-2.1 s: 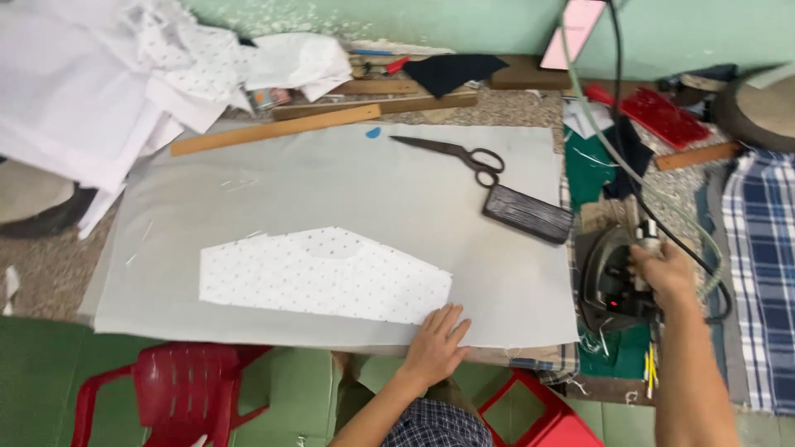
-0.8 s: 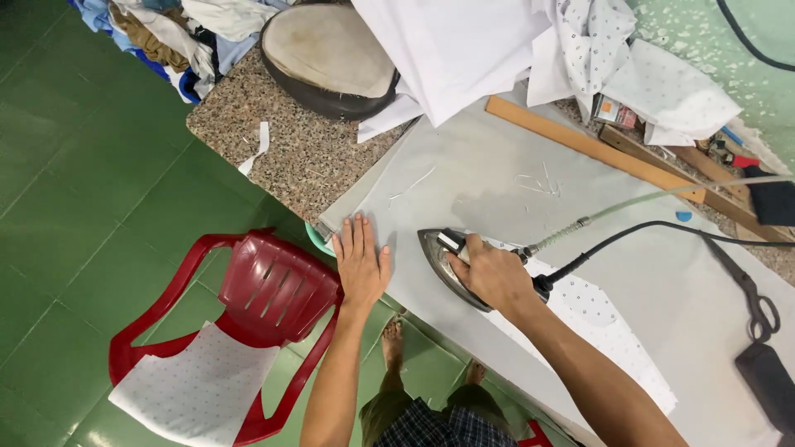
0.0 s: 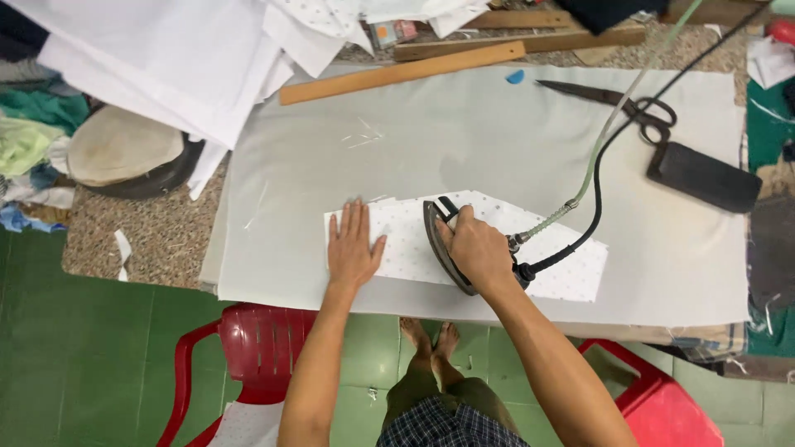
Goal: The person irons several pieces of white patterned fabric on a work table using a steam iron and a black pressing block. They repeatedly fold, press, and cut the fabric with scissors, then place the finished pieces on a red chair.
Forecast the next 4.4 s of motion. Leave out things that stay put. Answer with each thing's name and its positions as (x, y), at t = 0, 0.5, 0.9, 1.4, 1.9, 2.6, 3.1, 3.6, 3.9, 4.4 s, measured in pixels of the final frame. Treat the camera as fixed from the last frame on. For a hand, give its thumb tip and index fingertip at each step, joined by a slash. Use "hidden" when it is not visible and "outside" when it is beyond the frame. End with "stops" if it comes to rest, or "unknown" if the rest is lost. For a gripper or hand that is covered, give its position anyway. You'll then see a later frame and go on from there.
steam iron: (460, 246) (560, 255) (587, 269) (596, 272) (603, 274) (536, 261) (345, 252) (359, 247) (479, 245) (679, 261)
black pressing block: (704, 176) (704, 176) (704, 176) (704, 176) (698, 177) (462, 154) (246, 353) (301, 267) (378, 243) (576, 276)
left hand: (386, 236)/(366, 205) (385, 236)/(366, 207) (386, 236)/(366, 208) (403, 226)/(379, 194) (697, 212)/(744, 168) (468, 166)/(458, 131) (214, 357)/(253, 325) (315, 284)/(294, 259) (393, 260)/(391, 232) (578, 299)/(593, 273)
right hand: (440, 225)/(463, 232) (557, 227)/(578, 243) (593, 236)/(617, 251) (602, 239)/(620, 254) (584, 268)/(588, 269) (526, 246)/(531, 228) (302, 239)/(326, 229) (323, 230)/(349, 232) (464, 215)/(487, 226) (702, 221)/(711, 235)

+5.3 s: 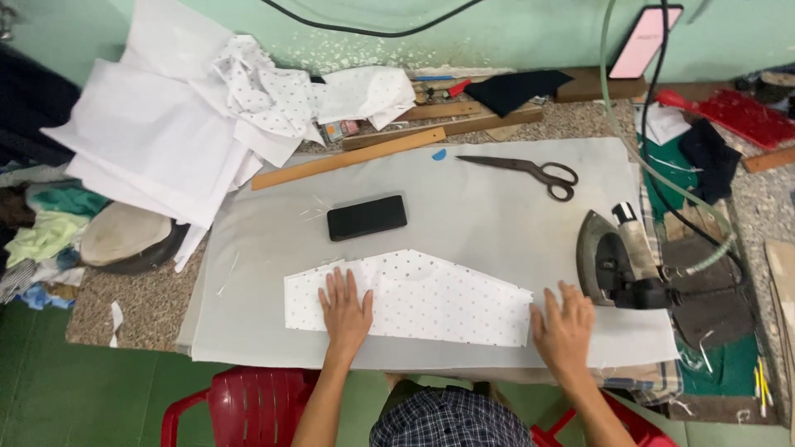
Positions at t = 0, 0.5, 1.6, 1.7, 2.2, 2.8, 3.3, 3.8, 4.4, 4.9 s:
large tailor's scissors: (527, 168) (527, 168) (524, 170) (521, 169) (510, 194) (476, 309) (458, 321) (458, 328) (450, 325) (463, 305)
left hand: (370, 292)/(347, 270) (356, 309)/(330, 290) (339, 303)/(335, 299) (345, 302)/(336, 298) (309, 311)/(286, 304) (365, 320)/(341, 302) (369, 318)/(345, 302) (410, 300)/(390, 284) (412, 302)/(394, 283) (459, 288)/(469, 270)
right hand: (531, 305)/(546, 288) (501, 322)/(524, 304) (554, 191)/(545, 166) (554, 189)/(540, 165) (519, 227)/(523, 208) (485, 336)/(472, 334) (474, 354)/(474, 356) (481, 361)/(475, 365) (461, 354)/(473, 363) (483, 336)/(484, 316)

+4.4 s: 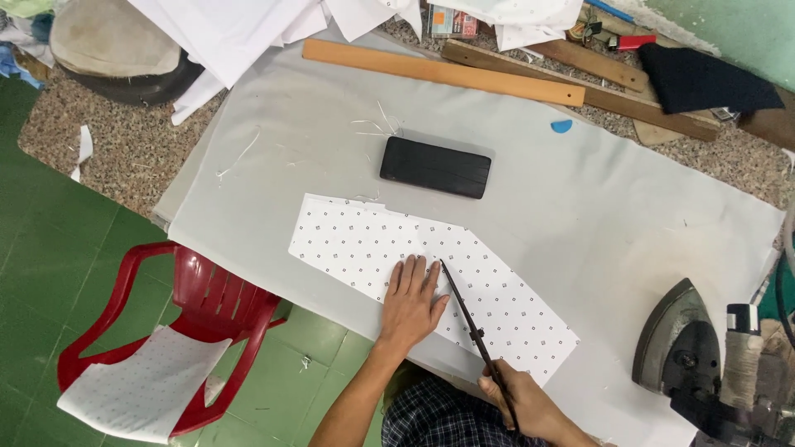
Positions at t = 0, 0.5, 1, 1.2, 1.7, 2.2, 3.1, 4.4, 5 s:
large tailor's scissors: (477, 337) (519, 339) (527, 285) (507, 205) (502, 201) (472, 269) (439, 236) (500, 127) (463, 96)
dark navy cloth scrap: (704, 79) (704, 79) (704, 79) (708, 76) (673, 62) (513, 213) (484, 229) (525, 236) (671, 181)
left hand: (449, 295)/(436, 262) (523, 320)/(549, 310) (510, 289)/(486, 278) (506, 225)/(483, 238) (517, 222)/(487, 225) (465, 263)/(477, 289) (434, 244)/(422, 256) (502, 144)/(477, 140) (458, 113)/(463, 86)
right hand: (479, 378)/(486, 389) (520, 382)/(530, 358) (594, 305)/(575, 261) (679, 106)/(686, 94) (669, 85)/(675, 81) (531, 218)/(523, 206) (505, 220)/(510, 228) (556, 230)/(538, 236) (673, 407)/(758, 410)

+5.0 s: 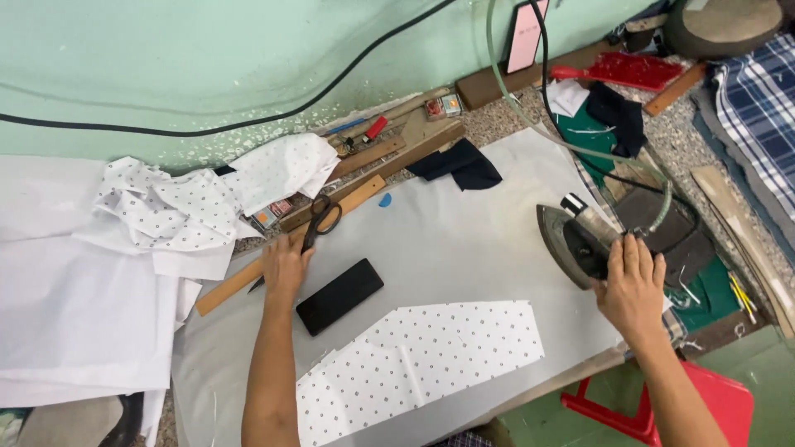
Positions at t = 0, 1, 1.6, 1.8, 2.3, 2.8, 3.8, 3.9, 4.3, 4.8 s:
steam iron: (584, 245) (584, 245) (584, 245) (584, 245) (584, 245) (584, 245) (584, 245) (573, 239) (578, 239) (643, 220)
black pressing block: (339, 297) (339, 297) (339, 297) (339, 297) (339, 297) (339, 297) (339, 297) (339, 297) (332, 295) (406, 256)
tapered white patterned fabric piece: (416, 360) (410, 351) (417, 339) (368, 407) outside outside hidden hidden hidden hidden
left hand: (313, 249)/(300, 234) (432, 410)/(422, 397) (317, 432)/(317, 420) outside outside outside outside/(335, 439) (398, 400)/(365, 377) (367, 287)/(331, 280) (446, 272)/(416, 245)
right hand: (593, 283)/(617, 241) (507, 337)/(516, 313) (422, 438)/(414, 391) (394, 435)/(382, 437) outside outside (532, 324)/(530, 309) (585, 247)/(583, 230) (618, 212)/(615, 207) (628, 202)/(666, 168)

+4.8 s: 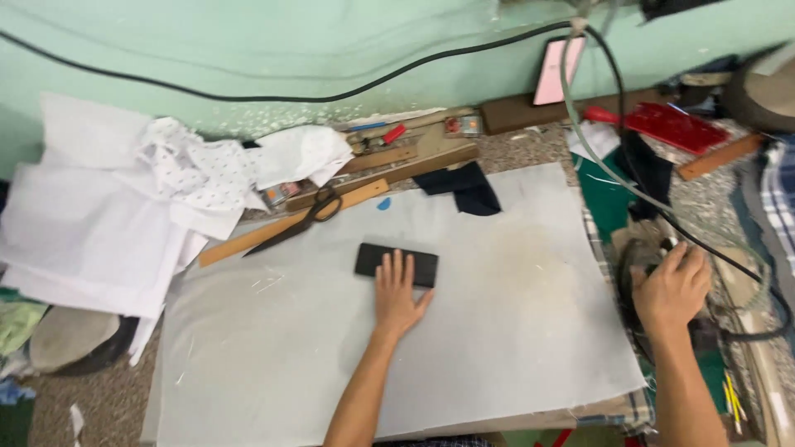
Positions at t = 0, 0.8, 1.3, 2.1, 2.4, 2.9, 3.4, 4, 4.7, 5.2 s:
large white patterned fabric piece: (302, 155) (302, 155) (289, 153) (375, 343) (370, 337) (395, 328) (393, 328) (373, 363) (270, 300) (356, 312)
left hand: (431, 290)/(410, 256) (343, 364)/(356, 337) (277, 292)/(264, 275) (280, 299)/(271, 283) (348, 346)/(320, 319) (221, 359)/(221, 346) (285, 376)/(290, 363) (323, 343)/(332, 333) (80, 341)/(54, 345) (212, 404)/(212, 383)
right hand: (636, 269)/(685, 244) (379, 299)/(377, 276) (292, 167)/(269, 149) (423, 311)/(455, 289) (387, 356)/(404, 327) (531, 334)/(523, 331) (435, 361)/(438, 331) (432, 417)/(443, 384) (516, 323)/(502, 323) (510, 370)/(494, 353)

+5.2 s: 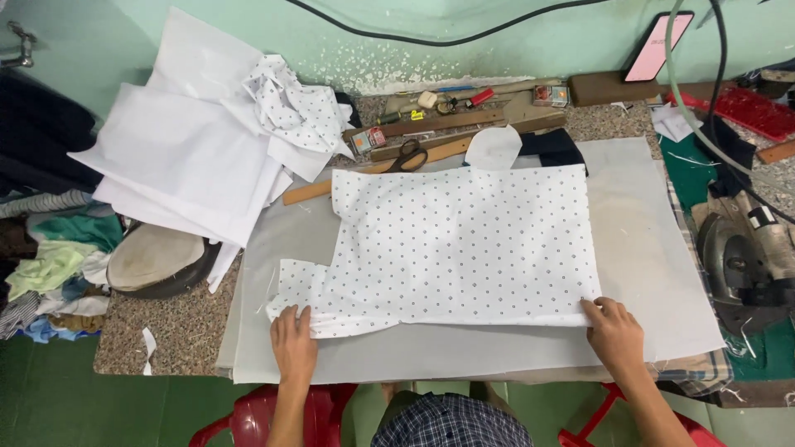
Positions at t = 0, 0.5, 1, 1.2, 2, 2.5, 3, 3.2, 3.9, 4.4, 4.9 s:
large white patterned fabric piece: (453, 251) (459, 263) (455, 265) (456, 264) (458, 276) (378, 284) (345, 304) (347, 299) (385, 251) (392, 96) (392, 96)
rounded white fabric piece: (493, 148) (493, 148) (493, 148) (493, 148) (493, 148) (493, 148) (474, 166) (480, 188) (548, 229) (555, 222) (570, 238)
white patterned fabric strip: hidden hidden hidden hidden hidden (390, 230) (390, 230) (390, 230) (390, 230) (390, 230) (410, 249)
small folded patterned fabric scrap: hidden hidden hidden hidden (451, 181) (451, 181) (426, 229) (436, 255) (520, 313) stops
left hand: (299, 329)/(306, 307) (327, 379)/(330, 378) (354, 358)/(343, 340) (358, 355)/(344, 335) (330, 355)/(336, 350) (385, 355)/(385, 333) (325, 363)/(318, 351) (334, 352)/(327, 341) (384, 223)/(386, 194) (477, 235)/(466, 216) (379, 249)/(372, 251)
right hand: (599, 321)/(585, 303) (617, 333)/(597, 315) (507, 328)/(513, 305) (513, 334)/(524, 301) (513, 332)/(523, 311) (364, 386)/(363, 378) (458, 231)/(455, 228) (468, 256)/(476, 260) (562, 294)/(563, 285) (541, 266)/(551, 254) (610, 225)/(607, 220)

